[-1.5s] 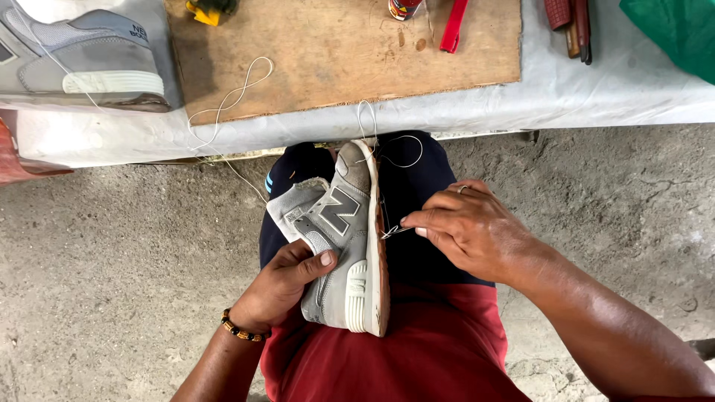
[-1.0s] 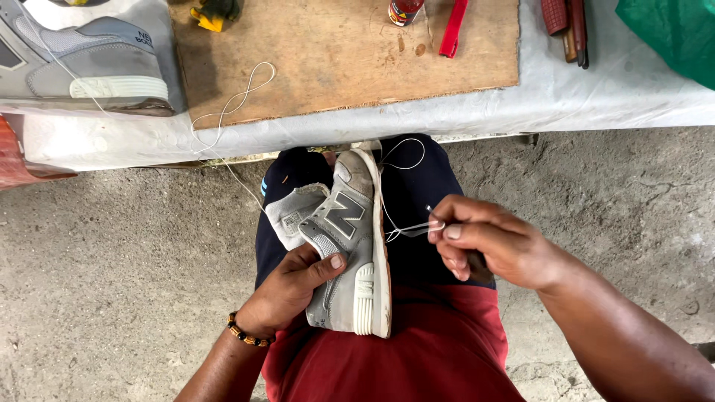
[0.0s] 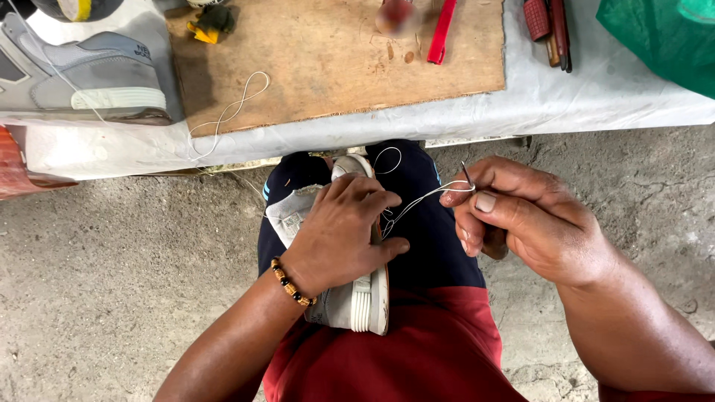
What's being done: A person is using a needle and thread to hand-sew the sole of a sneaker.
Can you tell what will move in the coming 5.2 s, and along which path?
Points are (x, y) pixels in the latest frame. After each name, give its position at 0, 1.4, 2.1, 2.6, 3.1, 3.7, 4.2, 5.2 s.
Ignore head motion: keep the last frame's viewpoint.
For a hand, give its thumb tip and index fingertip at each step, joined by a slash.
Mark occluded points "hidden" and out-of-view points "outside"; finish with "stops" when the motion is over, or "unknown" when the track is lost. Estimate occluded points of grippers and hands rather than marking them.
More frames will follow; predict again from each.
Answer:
grey New Balance sneaker: (349, 257) (343, 256) (343, 256) (342, 260) (339, 246) stops
wooden-handled stitching awl: (478, 203) (419, 198) (404, 212) (588, 148) (408, 210) (509, 79) (427, 204) (431, 246)
white sewing thread: (419, 201) (381, 198) (393, 178) (418, 195) (383, 171) (427, 168) (402, 198) (426, 194)
left hand: (402, 248)/(397, 205) (369, 157)/(366, 116) (408, 132)/(404, 127) (399, 220)/(389, 226) (361, 65)/(369, 39) (322, 178)/(333, 146) (296, 249)/(322, 244) (274, 254)/(281, 259)
right hand: (480, 199)/(449, 204) (403, 207)/(396, 202) (382, 225)/(378, 224) (503, 158)/(499, 136) (379, 222)/(363, 223) (488, 76)/outside (413, 208)/(399, 168) (405, 260)/(398, 243)

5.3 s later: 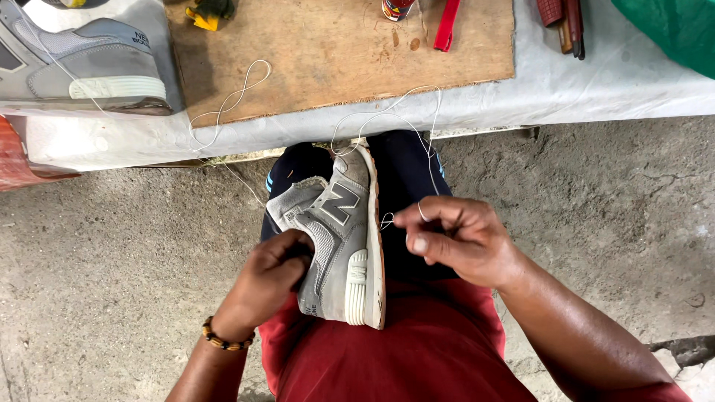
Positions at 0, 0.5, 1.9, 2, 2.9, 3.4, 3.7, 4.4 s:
wooden-handled stitching awl: (433, 229) (398, 237) (412, 176) (406, 177) (420, 256) (422, 251) (417, 245) (401, 248)
white sewing thread: (429, 184) (429, 185) (405, 182) stops
left hand: (296, 266)/(313, 261) (302, 250)/(285, 254) (309, 236)/(309, 235) (339, 253)/(329, 266) (341, 266)/(343, 254) (344, 264)/(345, 253) (354, 267)/(354, 254) (355, 263)/(356, 256)
right hand: (412, 242)/(399, 223) (363, 248)/(389, 240) (403, 173)/(396, 159) (395, 181)/(384, 168) (429, 264)/(404, 243) (430, 257)/(403, 241) (432, 249)/(403, 240) (403, 253)/(374, 246)

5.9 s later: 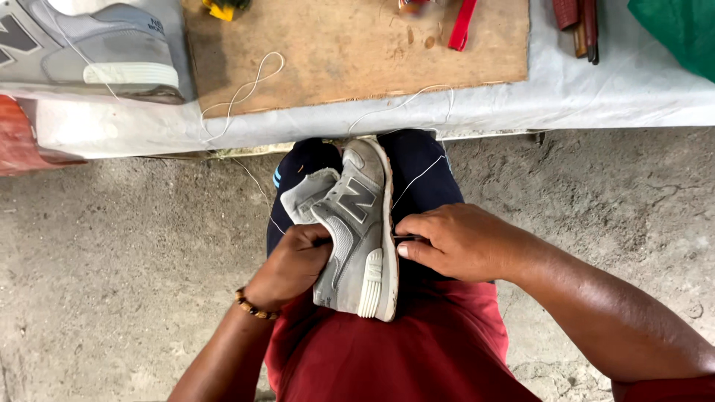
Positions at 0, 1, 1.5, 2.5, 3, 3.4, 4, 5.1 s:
wooden-handled stitching awl: (411, 238) (430, 241) (424, 230) (444, 226) (514, 237) (418, 198) (494, 175) (421, 205)
white sewing thread: (419, 176) (417, 180) (412, 185) (404, 209) (422, 203) (387, 189) (434, 172) (411, 166)
left hand: (333, 248)/(347, 243) (343, 242)/(352, 250) (282, 229)/(273, 246) (345, 213)/(352, 187) (419, 166)/(416, 169) (411, 136)/(412, 124) (430, 160)/(427, 159) (434, 113)/(418, 123)
right hand: (401, 247)/(406, 246) (422, 231)/(421, 254) (418, 234)/(404, 225) (457, 227)/(437, 235) (481, 263)/(454, 250) (397, 208)/(392, 204) (468, 138)/(482, 115) (392, 214)/(385, 213)

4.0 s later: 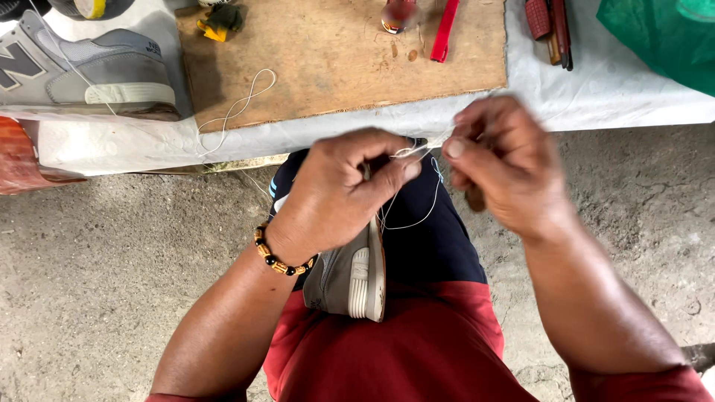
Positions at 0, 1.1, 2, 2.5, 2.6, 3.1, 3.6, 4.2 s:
grey New Balance sneaker: (349, 246) (349, 246) (349, 246) (344, 237) (344, 237) (343, 237) (338, 236) (339, 232)
wooden-handled stitching awl: (478, 179) (413, 210) (443, 202) (420, 224) (421, 225) (425, 230) hidden hidden
white sewing thread: (425, 179) (402, 173) (410, 169) (391, 208) (378, 210) (399, 194) (384, 214) (378, 214)
left hand: (417, 165)/(415, 165) (415, 121)/(402, 131) (434, 78)/(417, 94) (300, 226)/(312, 246) (300, 224)/(327, 247) (316, 242)/(315, 263) (305, 267)/(323, 263) (291, 237)/(273, 250)
right hand: (453, 145)/(465, 123) (385, 219)/(379, 219) (421, 172)/(404, 157) (406, 222)/(389, 202) (397, 228)/(371, 213) (410, 222)/(398, 222) (369, 265)/(397, 252) (367, 264)/(395, 259)

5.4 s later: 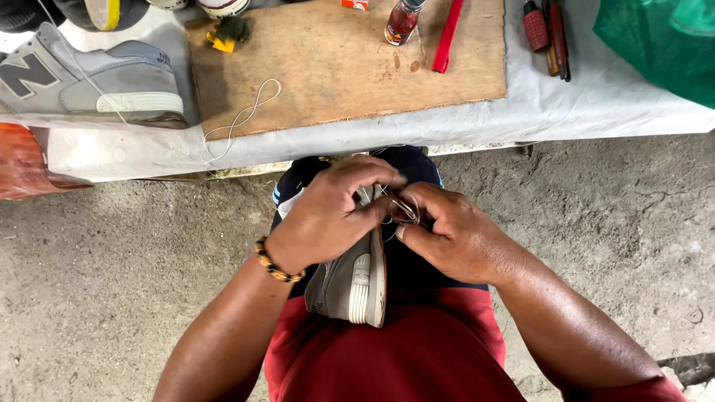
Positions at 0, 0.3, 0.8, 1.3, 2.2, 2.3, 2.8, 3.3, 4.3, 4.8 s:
wooden-handled stitching awl: (408, 214) (414, 215) (418, 208) (432, 206) (420, 261) (421, 262) (423, 267) (424, 267) (404, 261) (419, 248)
white sewing thread: (400, 207) (397, 198) (394, 189) (337, 147) (341, 162) (341, 162) (341, 162) (341, 162) (341, 162) (347, 158)
left hand: (393, 199)/(402, 188) (376, 177)/(382, 163) (360, 144)/(371, 144) (327, 111)/(305, 39) (335, 287)/(344, 268) (334, 287)/(343, 266) (334, 284)/(344, 263) (337, 284)/(346, 264) (347, 285)/(353, 272) (329, 258)/(328, 268)
right hand: (402, 228)/(392, 211) (403, 225)/(390, 200) (408, 220)/(400, 182) (413, 213)/(406, 198) (424, 266)/(401, 247) (429, 270)/(404, 250) (433, 274)/(404, 257) (434, 275)/(406, 258) (403, 262)/(372, 258) (422, 260)/(399, 249)

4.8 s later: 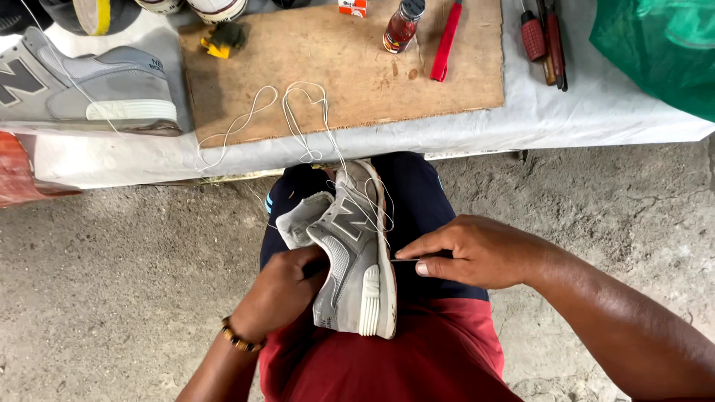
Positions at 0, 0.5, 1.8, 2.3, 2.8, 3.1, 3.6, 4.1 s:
grey New Balance sneaker: (349, 251) (360, 256) (354, 258) (353, 255) (343, 256) (343, 256) (335, 257) (337, 259)
wooden-handled stitching awl: (416, 259) (427, 255) (417, 264) (426, 247) (419, 264) (419, 255) (406, 254) (412, 263)
white sewing thread: (343, 168) (346, 170) (349, 173) (386, 223) (383, 231) (386, 237) (374, 245) (381, 253)
left hand: (325, 268)/(323, 279) (261, 266)/(262, 244) (366, 264)/(372, 263) (362, 257)/(365, 262) (298, 260)/(284, 273) (295, 245)/(292, 251) (331, 267)/(326, 283) (331, 266)/(332, 281)
right hand: (419, 271)/(395, 260) (433, 263)/(415, 257) (401, 281)/(396, 272) (410, 291)/(426, 257) (423, 271)/(402, 261) (421, 258)/(406, 247) (403, 257)/(388, 252) (421, 263)/(410, 258)

